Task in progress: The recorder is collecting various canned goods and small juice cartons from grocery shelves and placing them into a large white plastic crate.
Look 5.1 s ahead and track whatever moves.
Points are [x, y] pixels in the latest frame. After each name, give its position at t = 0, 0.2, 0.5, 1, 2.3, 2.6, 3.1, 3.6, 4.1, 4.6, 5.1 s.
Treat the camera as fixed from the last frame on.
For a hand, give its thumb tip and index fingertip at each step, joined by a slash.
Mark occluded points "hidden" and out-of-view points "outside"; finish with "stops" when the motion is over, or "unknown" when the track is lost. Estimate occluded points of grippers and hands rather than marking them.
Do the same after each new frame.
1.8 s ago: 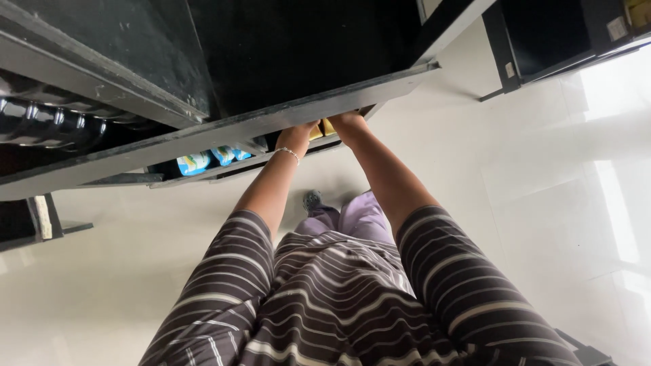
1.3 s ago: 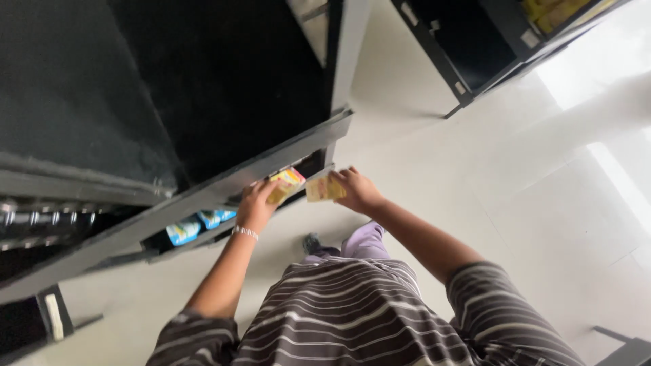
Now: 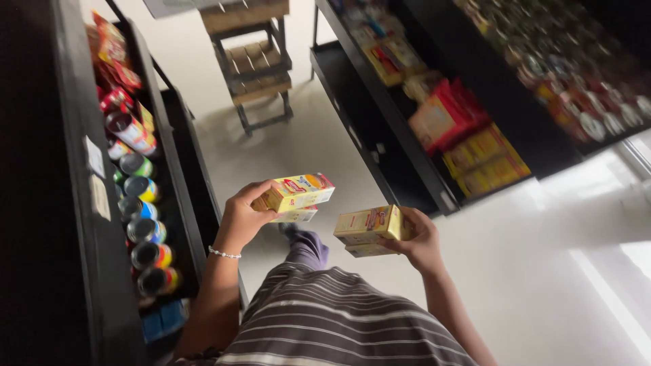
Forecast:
yellow cream carton: [299, 191] [274, 112] [239, 23] outside outside outside outside outside outside outside outside
yellow cream carton: [295, 215] [270, 127] [235, 29] outside outside outside outside outside outside outside outside
yellow cream carton: [368, 224] [347, 137] [316, 44] outside outside outside outside outside outside stops
yellow cream carton: [370, 249] [333, 127] outside outside outside outside outside stops
left hand: [278, 213]/[275, 183] [254, 133]/[251, 103] [219, 44]/[215, 11] outside outside outside outside outside outside outside outside
right hand: [381, 241]/[391, 212] [357, 157]/[370, 127] [329, 67]/[342, 41] outside outside outside outside outside outside outside outside

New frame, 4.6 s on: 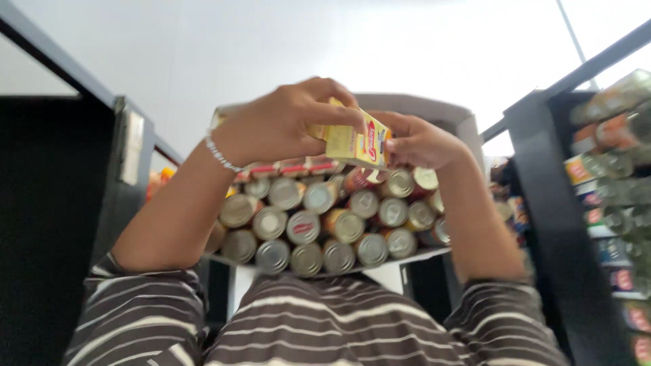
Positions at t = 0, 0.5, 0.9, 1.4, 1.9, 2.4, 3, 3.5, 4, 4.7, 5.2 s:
yellow cream carton: [361, 138] [426, 89] [406, 113] [391, 133] [381, 132] [377, 133] [373, 131] [373, 131] [373, 131] hidden hidden
yellow cream carton: [323, 135] [376, 119] [366, 128] [361, 141] [355, 141] [349, 135] [346, 134] [346, 134] [346, 134] hidden hidden
left hand: [326, 145]/[362, 125] [361, 126]/[386, 102] [348, 124]/[383, 108] [346, 129]/[371, 124] [341, 124]/[368, 131] [329, 131]/[336, 129] [309, 176]/[301, 168] [308, 339]/[307, 331] outside outside outside
right hand: [390, 143]/[363, 119] [436, 112]/[416, 101] [411, 139]/[406, 124] [396, 139]/[406, 144] [394, 134]/[394, 144] [381, 140]/[384, 117] [386, 141]/[396, 114] [391, 316]/[359, 300] outside outside outside

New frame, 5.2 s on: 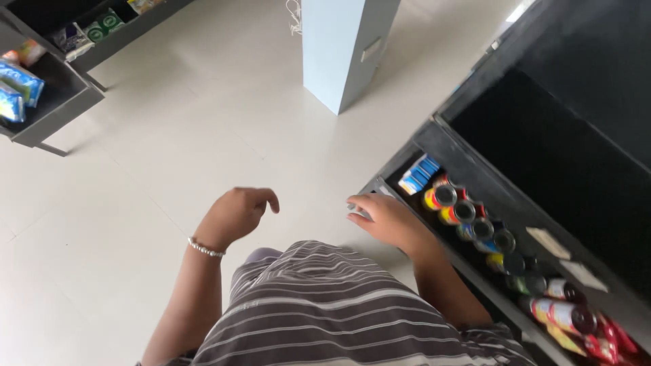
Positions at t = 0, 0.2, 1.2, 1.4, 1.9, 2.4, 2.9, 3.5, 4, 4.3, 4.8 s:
blue Angel carton: hidden hidden [448, 147] [448, 147] [448, 147] [443, 149] [439, 152] [434, 92] [366, 91] [346, 89] [325, 86]
blue Angel carton: hidden hidden [440, 143] [440, 143] [440, 143] [440, 143] [440, 145] [437, 73] [362, 86] [341, 86] [321, 91]
left hand: [260, 205]/[276, 210] [242, 177]/[256, 182] [329, 68]/[337, 78] [345, 77]/[352, 87] [398, 118]/[407, 124] [454, 162]/[459, 167] [431, 158]/[453, 164] [412, 96]/[439, 104] [373, 83]/[392, 104] [412, 154]/[449, 164] [416, 174]/[439, 177]
right hand: [349, 216]/[349, 200] [312, 177]/[313, 164] [345, 104]/[363, 110] [342, 105]/[356, 116] [362, 63]/[367, 79] [359, 65]/[361, 81] [359, 75]/[358, 90] [380, 103]/[378, 115] [350, 111]/[363, 111] [327, 109]/[342, 103] [310, 110]/[322, 113]

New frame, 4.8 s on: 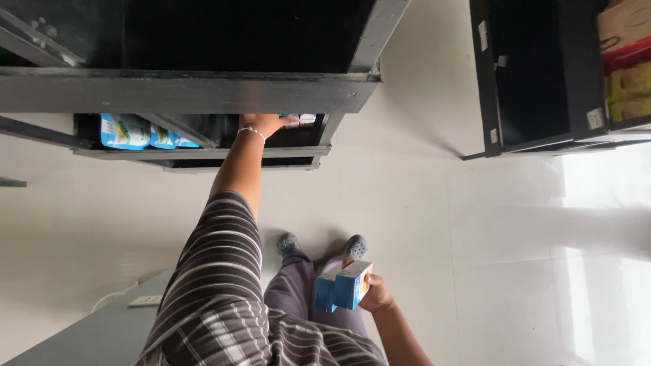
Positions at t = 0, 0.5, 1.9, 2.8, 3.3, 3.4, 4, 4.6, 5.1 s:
blue Angel carton: [327, 290] [379, 283] outside outside outside outside outside outside outside
blue Angel carton: [352, 285] [408, 288] outside outside outside outside outside outside outside
blue Angel carton: [307, 119] [285, 165] outside outside outside outside outside outside outside
blue Angel carton: [292, 120] [258, 165] outside outside outside outside outside outside outside
left hand: [297, 124]/[276, 101] [281, 187]/[255, 145] outside outside outside outside outside outside outside
right hand: [369, 276]/[348, 264] [420, 286]/[387, 276] outside outside outside outside outside outside outside

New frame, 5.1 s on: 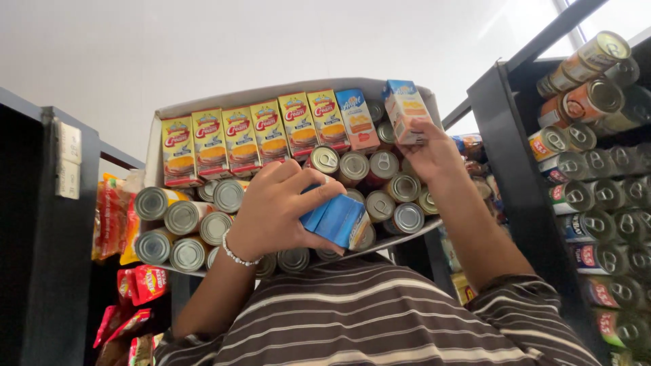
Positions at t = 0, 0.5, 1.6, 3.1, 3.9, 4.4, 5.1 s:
blue Angel carton: [408, 112] [385, 118] [389, 123] stops
blue Angel carton: [346, 222] [339, 224] [347, 217] [406, 114] [424, 133] [424, 133] hidden
blue Angel carton: [316, 212] [310, 214] [319, 212] [322, 208] [324, 208] [350, 174] [423, 112]
blue Angel carton: hidden hidden hidden hidden hidden [305, 185] [392, 116]
left hand: [342, 249]/[341, 193] [339, 253]/[337, 194] [341, 245]/[343, 189] [338, 213]/[333, 180] [340, 207]/[322, 175] [303, 184]/[281, 163] [405, 92]/[401, 79]
right hand: [417, 122]/[411, 114] [386, 131]/[389, 113] [344, 259]/[344, 193] [395, 114]/[421, 83] [346, 249]/[334, 169] [348, 198]/[352, 161] [409, 119]/[439, 95]

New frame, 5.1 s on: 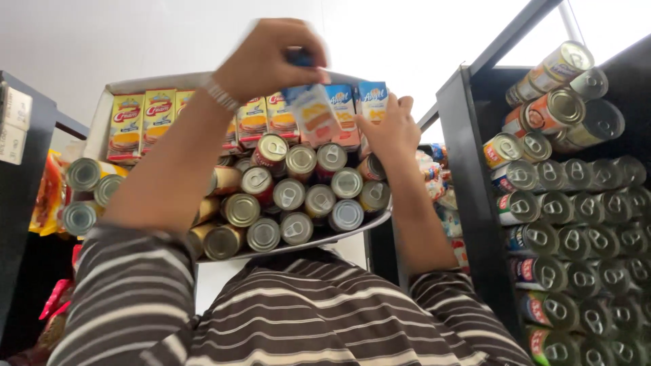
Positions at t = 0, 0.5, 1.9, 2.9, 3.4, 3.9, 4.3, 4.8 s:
blue Angel carton: [310, 105] [336, 98] hidden hidden hidden hidden [331, 110] [331, 110]
blue Angel carton: hidden hidden outside outside outside outside outside [288, 83]
left hand: [323, 80]/[318, 67] [358, 76]/[351, 60] outside outside outside outside outside/[215, 342] [286, 90]/[273, 81]
right hand: [356, 115]/[390, 94] [382, 112]/[387, 88] outside outside outside outside [280, 326]/[254, 290] [362, 126]/[367, 109]

